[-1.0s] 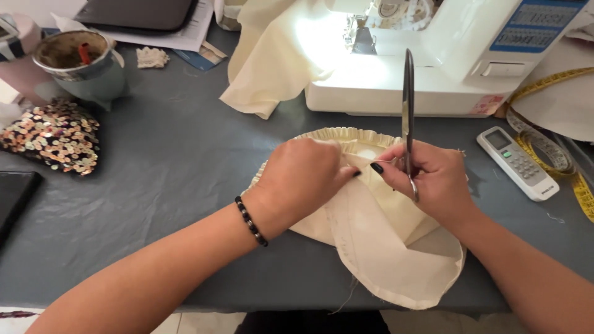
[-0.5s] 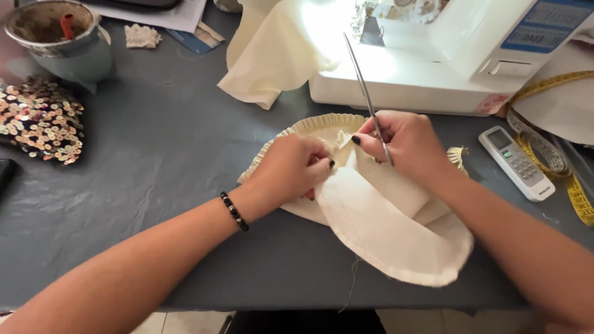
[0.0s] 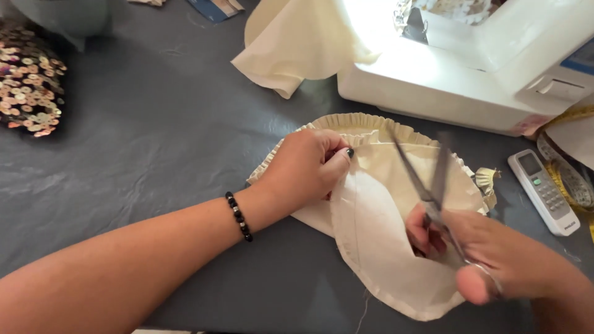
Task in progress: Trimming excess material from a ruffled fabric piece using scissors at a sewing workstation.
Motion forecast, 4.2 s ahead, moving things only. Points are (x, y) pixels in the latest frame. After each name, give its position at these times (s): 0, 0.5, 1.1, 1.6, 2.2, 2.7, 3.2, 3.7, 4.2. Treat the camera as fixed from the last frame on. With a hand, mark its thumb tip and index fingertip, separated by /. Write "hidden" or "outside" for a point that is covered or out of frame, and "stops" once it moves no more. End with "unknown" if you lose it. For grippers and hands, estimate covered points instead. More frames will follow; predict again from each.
metal scissors: (434, 212) (416, 212) (411, 206) (411, 204) (420, 206) (416, 212) (412, 208) (411, 204) (411, 203)
left hand: (334, 158)/(322, 175) (332, 159)/(323, 176) (334, 156)/(328, 173) (335, 156)/(332, 171) (333, 157)/(334, 170) (332, 157)/(334, 169) (333, 158)/(336, 168) stops
right hand: (472, 281)/(429, 255) (460, 265)/(451, 258) (448, 261)/(446, 253) (412, 255)/(442, 250) (449, 269)/(448, 250) (448, 264)/(446, 254) (436, 260)/(441, 253) (413, 254)/(439, 248) (411, 252)/(440, 246)

